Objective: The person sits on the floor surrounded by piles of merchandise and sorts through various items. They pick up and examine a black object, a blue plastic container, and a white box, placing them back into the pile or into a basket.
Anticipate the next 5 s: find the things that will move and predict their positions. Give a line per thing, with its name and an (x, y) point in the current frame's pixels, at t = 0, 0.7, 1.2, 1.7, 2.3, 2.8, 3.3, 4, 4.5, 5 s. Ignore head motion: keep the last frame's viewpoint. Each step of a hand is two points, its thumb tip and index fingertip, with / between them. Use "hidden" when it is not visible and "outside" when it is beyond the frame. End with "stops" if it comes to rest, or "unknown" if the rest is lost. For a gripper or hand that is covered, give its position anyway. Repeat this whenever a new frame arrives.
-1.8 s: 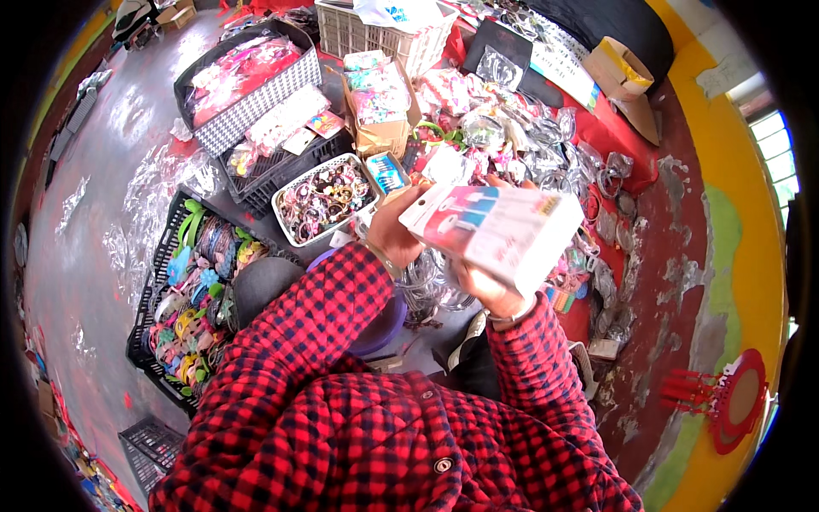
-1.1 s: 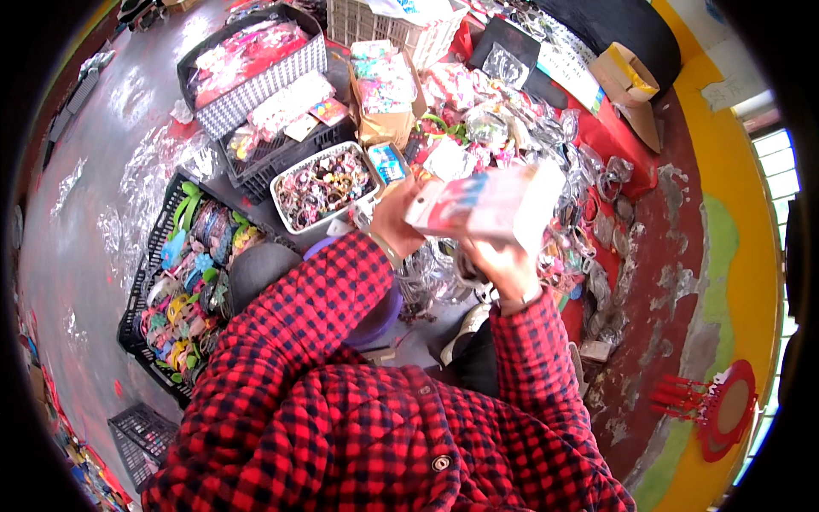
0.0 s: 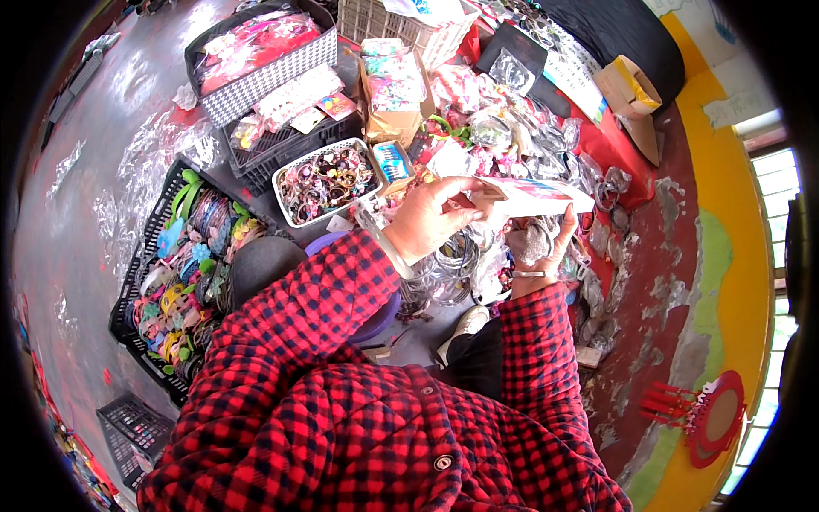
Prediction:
white and pink product box: (531, 196) (520, 194) (515, 193) (515, 198) (515, 194) (511, 195) (497, 199) (518, 196) (528, 188) (533, 202)
crumpled gray cloth: (530, 242) (523, 240) (521, 241) (516, 238) (509, 236) (504, 238) (491, 243) (508, 234) (529, 236) (528, 245)
small white item in clear wrapper: hidden hidden hidden hidden hidden hidden hidden (446, 174) (428, 165) (454, 169)
left hand: (474, 213)/(481, 191) (459, 178)/(463, 176) (455, 176)/(458, 175) (473, 208)/(476, 195) (454, 205)/(471, 200) (455, 200)/(465, 193) (441, 193)/(446, 198) (434, 181)/(437, 183) (417, 155)/(433, 158) (448, 164)/(456, 146)
right hand: (574, 210)/(539, 187) (569, 204)/(533, 198) (565, 205)/(526, 188) (554, 203)/(513, 197) (549, 195)/(522, 198) (544, 193)/(513, 195) (527, 195)/(499, 200) (549, 194)/(524, 194) (573, 206)/(536, 196) (582, 215)/(546, 187)

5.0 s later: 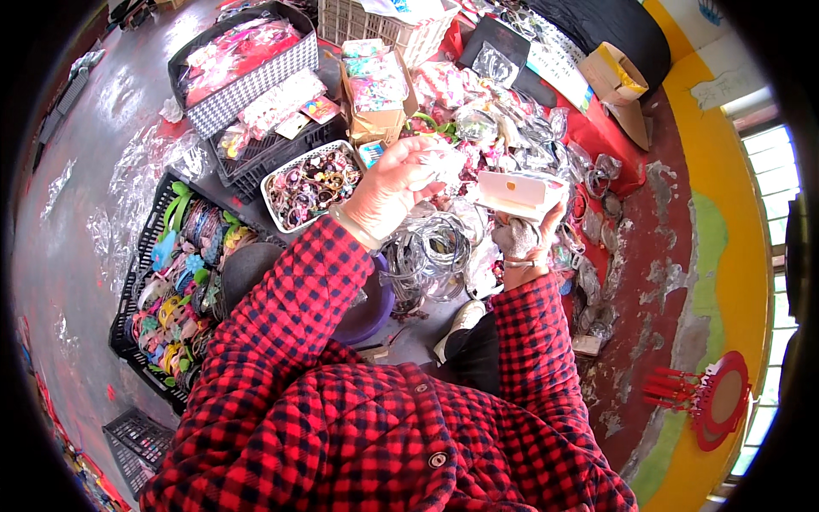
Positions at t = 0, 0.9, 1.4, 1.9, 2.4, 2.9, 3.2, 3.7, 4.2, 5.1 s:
white and pink product box: (520, 193) (507, 196) (506, 182) (512, 181) (507, 180) stops
crumpled gray cloth: (517, 237) (494, 245) (506, 229) (515, 225) (509, 224) (507, 222) stops
small white item in clear wrapper: (435, 165) (441, 145) (420, 147) (413, 129) (397, 133) (394, 143) (392, 139) (389, 136) (400, 138) (441, 189)
left hand: (428, 160)/(436, 142) (462, 189)/(459, 163) (433, 154)/(430, 141) (389, 138)/(409, 117) (388, 138)/(396, 132) (394, 136)/(403, 133) (392, 136)/(398, 135) (394, 141)/(400, 133) (403, 145)/(409, 143) (448, 204)/(466, 188)
right hand: (570, 203)/(531, 178) (505, 187)/(485, 171) (555, 195)/(511, 176) (563, 198)/(524, 195) (556, 194)/(516, 190) (554, 192)/(514, 190) (554, 192)/(514, 189) (552, 193)/(511, 185) (550, 192)/(512, 190) (546, 198)/(505, 192)

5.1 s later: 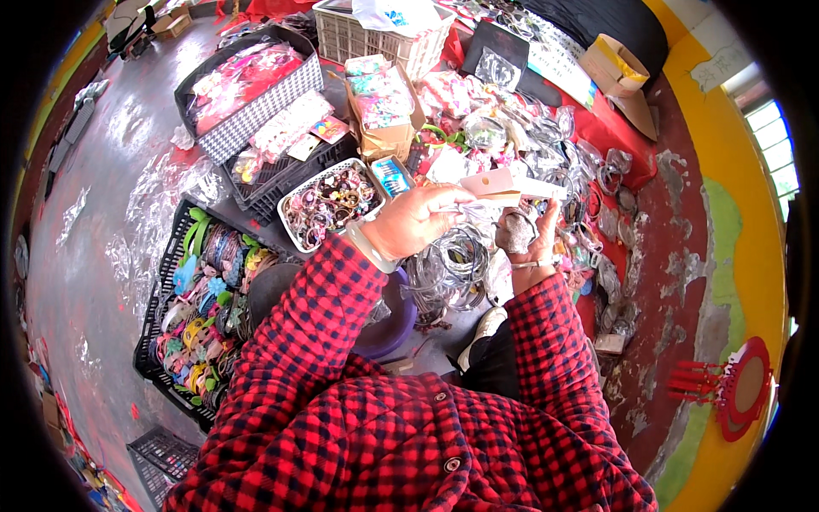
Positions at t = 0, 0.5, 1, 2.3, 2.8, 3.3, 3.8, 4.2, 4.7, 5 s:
small white item in clear wrapper: (450, 202) (467, 196) (465, 194) (443, 185) hidden hidden hidden hidden hidden hidden
left hand: (459, 217)/(476, 200) (453, 203)/(468, 175) (444, 199)/(460, 182) (437, 187)/(445, 175) (445, 191)/(455, 181) (444, 187)/(447, 179) (443, 188)/(463, 177) (463, 210)/(480, 190) (461, 213)/(474, 190) (459, 209)/(468, 182)
right hand: (556, 200)/(516, 198) (557, 197)/(513, 192) (551, 193)/(512, 195) (538, 195)/(502, 198) (537, 194)/(505, 201) (558, 197)/(517, 187) stops

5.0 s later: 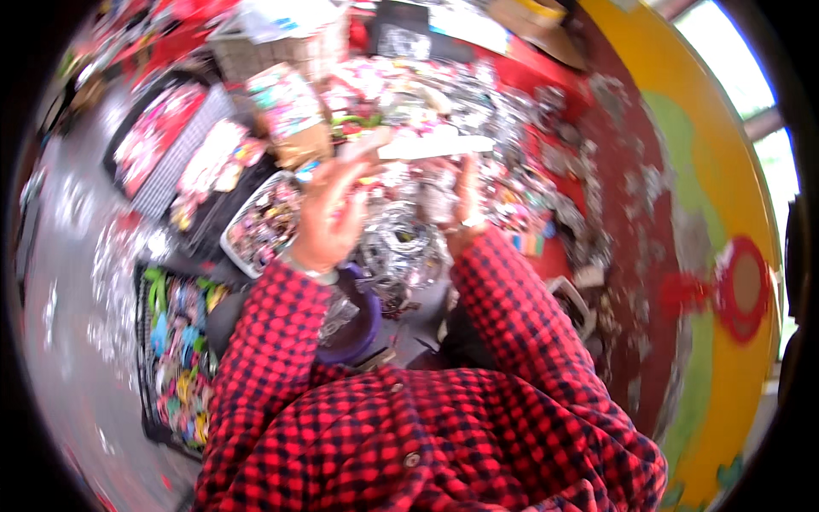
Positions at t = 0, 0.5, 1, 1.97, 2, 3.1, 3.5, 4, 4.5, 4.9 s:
white and pink product box: (435, 146) (555, 197) (609, 359) (599, 391) (600, 389) hidden hidden hidden hidden hidden
crumpled gray cloth: (439, 196) (545, 235) (597, 378) hidden hidden (554, 307) (369, 278) (347, 278) (348, 276) (353, 275)
clear bag of dark headbands: hidden hidden hidden hidden hidden hidden hidden (488, 205) (482, 201) (431, 262)
left hand: (363, 195)/(363, 165) (315, 198)/(324, 186) (314, 217)/(316, 208) (286, 247)/(287, 239) (288, 248)/(289, 239) (306, 278)/(312, 247) (365, 283)/(367, 258) (337, 278)/(341, 262) (337, 276)/(337, 265) (345, 275)/(345, 263)
right hand: (473, 156)/(427, 158) (595, 207)/(555, 188) (632, 364)/(620, 355) (607, 381)/(609, 391) (607, 381)/(609, 390) (571, 280)/(556, 263) (411, 250)/(389, 227) (493, 218)/(496, 207) (477, 220)/(477, 215) (460, 263)/(456, 252)

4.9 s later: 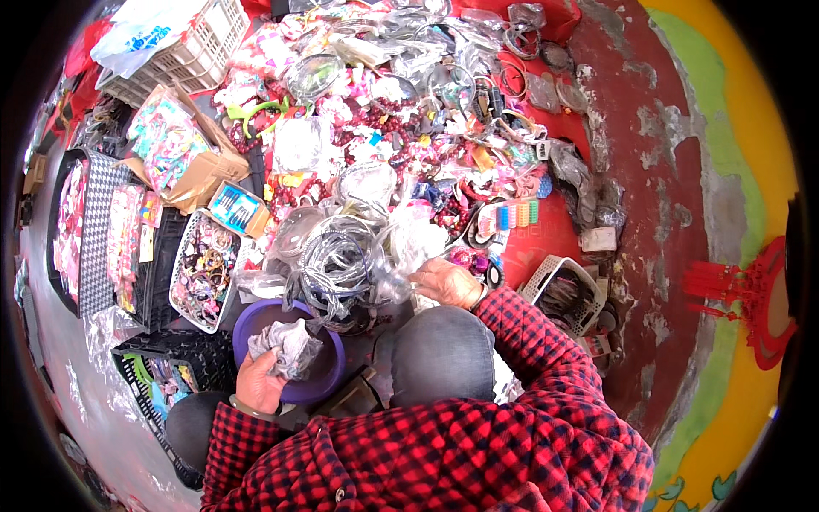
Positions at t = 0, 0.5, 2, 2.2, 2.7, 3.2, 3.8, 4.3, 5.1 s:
crumpled gray cloth: (285, 347) (291, 341) (292, 340) (293, 342) (296, 340) (297, 339) (296, 341) (285, 330) (278, 316)
clear bag of dark headbands: (389, 284) (410, 279) (410, 279) (410, 279) (410, 279) (410, 279) hidden hidden hidden
clear bag of blue and brown headbands: (502, 156) (498, 144) (437, 252) (373, 294) (363, 310) stops
brown and pink headband bundle: hidden hidden (479, 128) (479, 128) (479, 128) (485, 133) (403, 290) hidden hidden
left hand: (274, 354)/(274, 333) (280, 341)/(283, 324) (280, 341)/(281, 325) (282, 343)/(280, 326) (284, 341)/(282, 326) (286, 341)/(285, 325) (290, 340)/(289, 324) (278, 330)/(276, 318) (277, 321)/(270, 309)
right hand: (427, 282)/(419, 268) (488, 156)/(506, 143) (466, 258)/(461, 251) (430, 302)/(418, 278) (481, 170)/(484, 156) (486, 172)/(492, 157) (439, 285)/(430, 278) (548, 204)/(568, 193) (545, 193)/(559, 179)

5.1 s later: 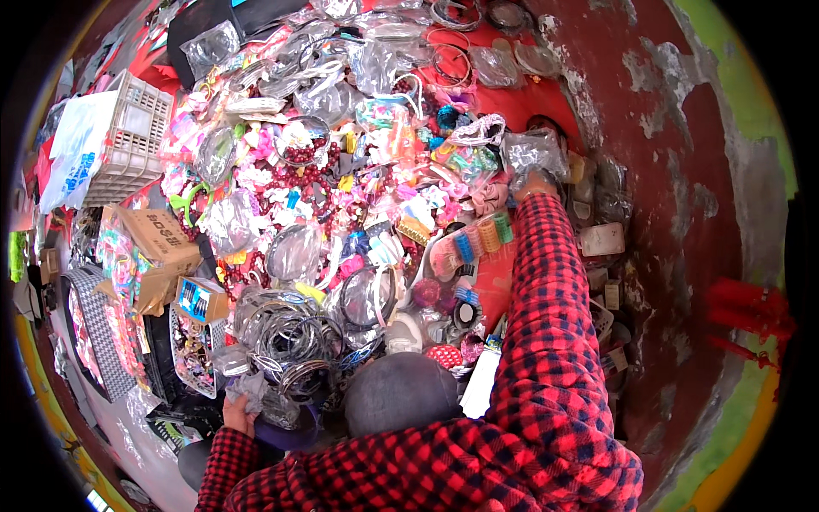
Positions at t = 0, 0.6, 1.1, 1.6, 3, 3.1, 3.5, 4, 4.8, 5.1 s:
crumpled gray cloth: (248, 389) (254, 392) (256, 394) (252, 395) (261, 391) stops
clear bag of gray headbands: (534, 157) (466, 262) (350, 347) (350, 347) hidden hidden hidden hidden hidden hidden
large clear bag of hair accessories: hidden (538, 152) (538, 152) (534, 149) (357, 319) stops
lilac headband bundle: (479, 129) (479, 129) (479, 129) (479, 129) (479, 129) (479, 129) (477, 130) (481, 195) (456, 238) (456, 238)
bag of colorful hair ties: (468, 160) (468, 160) (468, 160) (468, 160) (468, 160) (468, 160) (460, 158) (443, 250) (427, 299) (427, 299)
left hand: (246, 396)/(242, 383) (251, 396)/(247, 385) (251, 397)/(250, 388) (250, 398)/(247, 388) (259, 395)/(258, 384) (259, 395)/(258, 383) (260, 391)/(258, 381) (264, 386)/(261, 375) (258, 393)/(253, 378) (259, 392)/(254, 377)
right hand: (522, 194)/(539, 170) (483, 238)/(484, 230) (489, 212)/(489, 203) (543, 166)/(533, 171) (498, 232)/(512, 224) (494, 216)/(515, 203) (467, 160)/(491, 123) (455, 246)/(462, 237) (486, 176)/(492, 172) (478, 204)/(485, 196)

